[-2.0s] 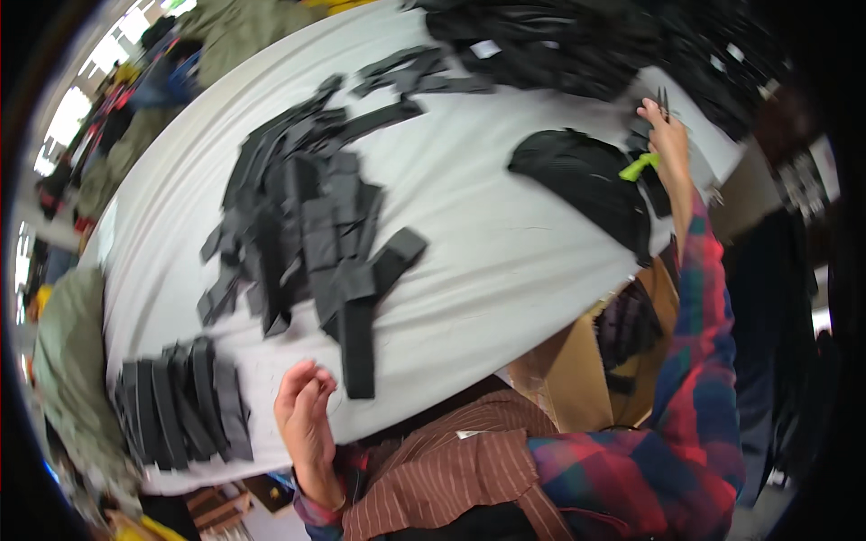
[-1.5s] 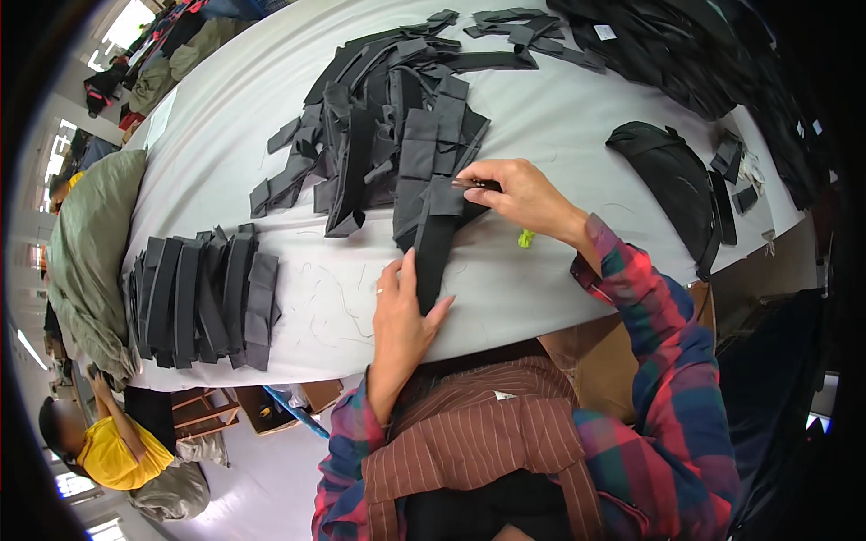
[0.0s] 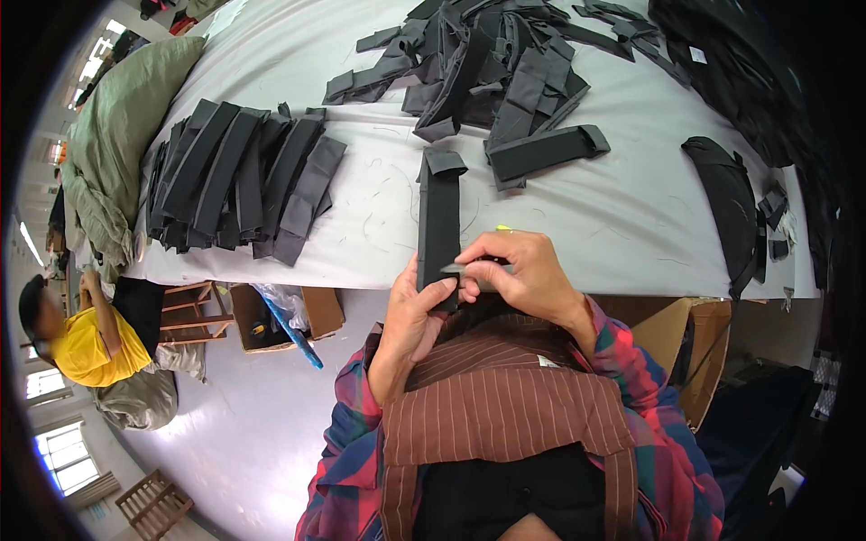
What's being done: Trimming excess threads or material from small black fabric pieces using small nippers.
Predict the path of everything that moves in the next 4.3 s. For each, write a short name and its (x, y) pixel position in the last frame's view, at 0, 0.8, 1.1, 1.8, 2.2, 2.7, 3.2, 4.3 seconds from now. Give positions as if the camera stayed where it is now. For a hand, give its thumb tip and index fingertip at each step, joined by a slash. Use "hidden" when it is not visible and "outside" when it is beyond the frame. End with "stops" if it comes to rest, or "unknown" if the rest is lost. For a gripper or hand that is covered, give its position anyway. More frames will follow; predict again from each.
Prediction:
thread nippers with neon green cord: (467, 268) (513, 206) (508, 226) (506, 197) (488, 219) (454, 255) (474, 250) (470, 250)
black fabric strap: (440, 227) (452, 160) (433, 183) (434, 182) (434, 189) (432, 190) (443, 206) (437, 237)
left hand: (452, 280)/(451, 250) (451, 207)/(467, 180) (443, 219)/(456, 193) (449, 241)/(454, 217) (454, 249)/(452, 218) (453, 249)/(446, 220) (456, 252)/(456, 229) (430, 255)/(428, 238)
right hand: (472, 274)/(469, 267) (488, 215)/(491, 218) (485, 234)/(487, 235) (488, 205)/(492, 191) (479, 225)/(481, 214) (456, 261)/(457, 246) (475, 249)/(453, 221) (470, 262)/(469, 240)

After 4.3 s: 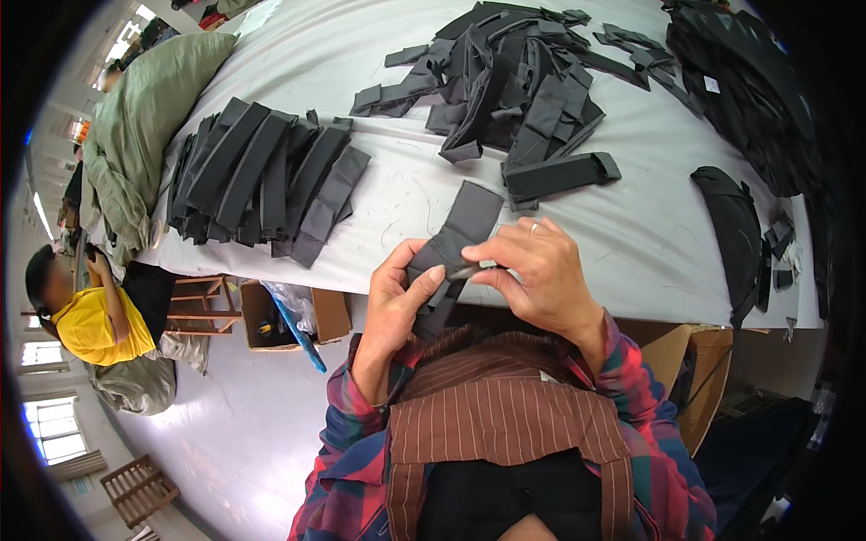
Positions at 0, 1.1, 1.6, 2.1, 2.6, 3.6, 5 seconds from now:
thread nippers with neon green cord: (480, 265) (480, 268) (489, 253) (475, 270) (481, 249) (476, 247) (507, 242)
black fabric strap: (451, 250) (451, 259) (455, 250) (452, 251) (454, 239) (454, 238) (460, 223)
right hand: (480, 276)/(480, 255) (487, 278)/(485, 258) (486, 264)/(484, 244) (485, 273)/(481, 257) (482, 260)/(482, 240) (477, 254)/(482, 241) (494, 253)/(504, 235)

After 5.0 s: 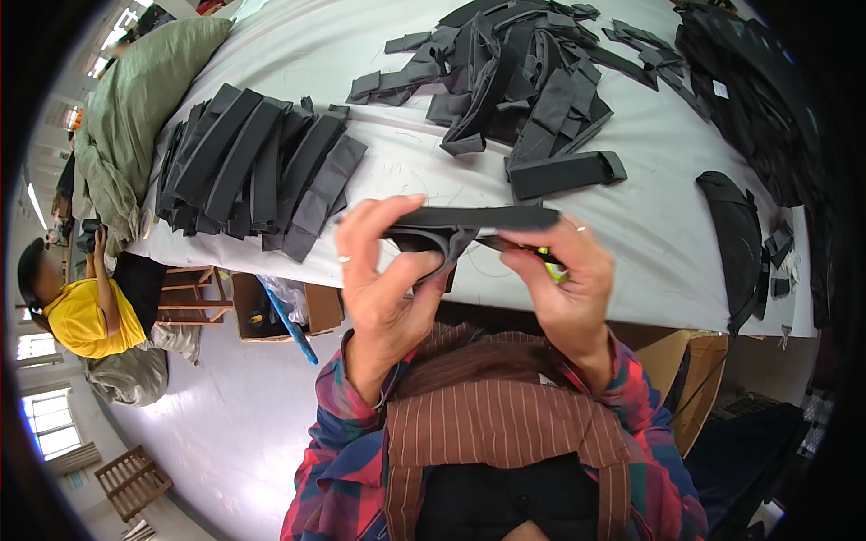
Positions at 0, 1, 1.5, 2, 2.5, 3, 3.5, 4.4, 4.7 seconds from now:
thread nippers with neon green cord: (511, 245) (479, 286) (491, 262) (507, 235) (484, 276) (508, 263) (539, 248) (493, 237) (527, 227)
black fabric strap: (463, 223) (447, 214) (457, 213) (438, 220) (434, 214) (433, 212) (487, 310) (468, 302) (468, 305)
left hand: (444, 253)/(430, 250) (450, 270)/(446, 231) (467, 254)/(478, 247) (455, 247)/(463, 243) (452, 248)/(457, 242) (450, 252)/(455, 238) (466, 262)/(482, 228) (442, 250)/(469, 241) (445, 258)/(464, 234)
right hand: (498, 256)/(509, 237) (481, 279)/(457, 257) (483, 264)/(477, 251) (488, 250)/(494, 230) (489, 283)/(495, 270) (496, 274)/(501, 254) (501, 250)/(505, 243) (501, 243)/(495, 232) (508, 239)/(512, 217)

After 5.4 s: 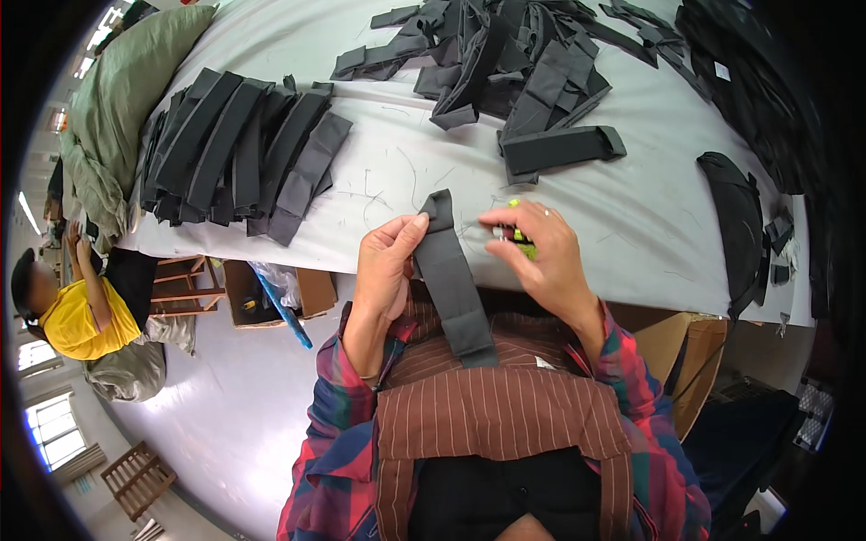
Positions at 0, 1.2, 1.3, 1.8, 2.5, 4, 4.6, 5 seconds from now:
thread nippers with neon green cord: (503, 233) (464, 274) (464, 273) (447, 267) (540, 245) (491, 290) (473, 254) (460, 254)
black fabric strap: (453, 281) (455, 285) (454, 285) (455, 288) (479, 263) (391, 234) stops
left hand: (419, 217)/(433, 221) (427, 221)/(434, 232) (428, 221)/(435, 233) (424, 222)/(432, 236) (391, 231)/(407, 208) (373, 243)/(378, 220) (414, 256)/(394, 243) (423, 260)/(402, 236)
right hand: (491, 242)/(490, 225) (465, 280)/(468, 267) (465, 280)/(468, 269) (458, 273)/(458, 261) (514, 258)/(499, 253) (490, 306)/(476, 283) (474, 261)/(478, 249) (475, 261)/(477, 252)

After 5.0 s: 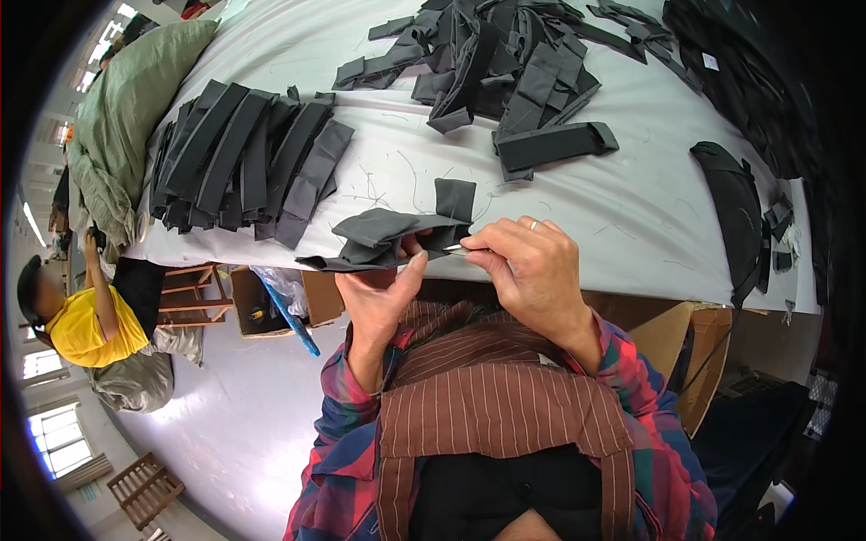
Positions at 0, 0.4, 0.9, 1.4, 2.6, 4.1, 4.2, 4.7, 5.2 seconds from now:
thread nippers with neon green cord: (460, 249) (456, 241) (431, 228) (436, 231) (450, 199) (459, 181) (462, 175) (477, 182) (482, 197)
black fabric strap: (392, 237) (382, 228) (385, 227) (393, 228) (427, 241) (434, 260) (435, 263) (438, 271) (429, 263)
left hand: (424, 255)/(403, 232) (413, 259)/(391, 230) (418, 263)/(387, 234) (429, 268)/(397, 236) (417, 225)/(427, 201) (441, 247)/(424, 198) (443, 245)/(432, 197) (444, 256)/(433, 200) (435, 244)/(427, 192)
right hand: (474, 255)/(476, 246) (461, 253)/(462, 234) (434, 240)/(442, 234) (446, 242)/(444, 231) (461, 207)/(457, 191) (477, 184)/(470, 174) (473, 179)/(468, 170) (485, 183)/(480, 171) (460, 216)/(467, 181)

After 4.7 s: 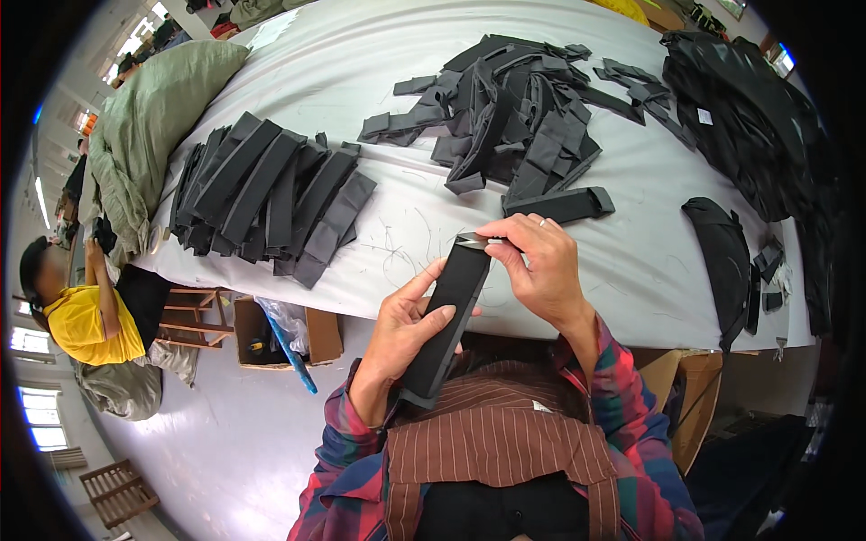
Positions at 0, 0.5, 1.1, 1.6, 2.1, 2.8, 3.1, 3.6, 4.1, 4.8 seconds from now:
thread nippers with neon green cord: (487, 243) (492, 257) (503, 259) (519, 245) (466, 337) (493, 236) (503, 283) (456, 286) (461, 284) (480, 284)
black fabric strap: (447, 321) (439, 313) (445, 317) (447, 325) (455, 314) (461, 311) (445, 289) (449, 291) (450, 295) (443, 300)
left hand: (453, 308)/(445, 256) (446, 297)/(440, 249) (452, 295)/(451, 274) (457, 306)/(453, 280) (432, 289)/(429, 265) (459, 307)/(452, 285) (445, 293)/(436, 247) (449, 297)/(440, 247) (448, 298)/(441, 251) (437, 300)/(434, 255)
right hand: (494, 244)/(490, 233) (471, 273)/(480, 243) (494, 272)/(495, 251) (492, 251)/(500, 246) (474, 322)/(463, 312) (481, 241)/(485, 225) (488, 291)/(488, 270) (466, 294)/(467, 284) (469, 290)/(472, 281) (487, 288)/(487, 280)

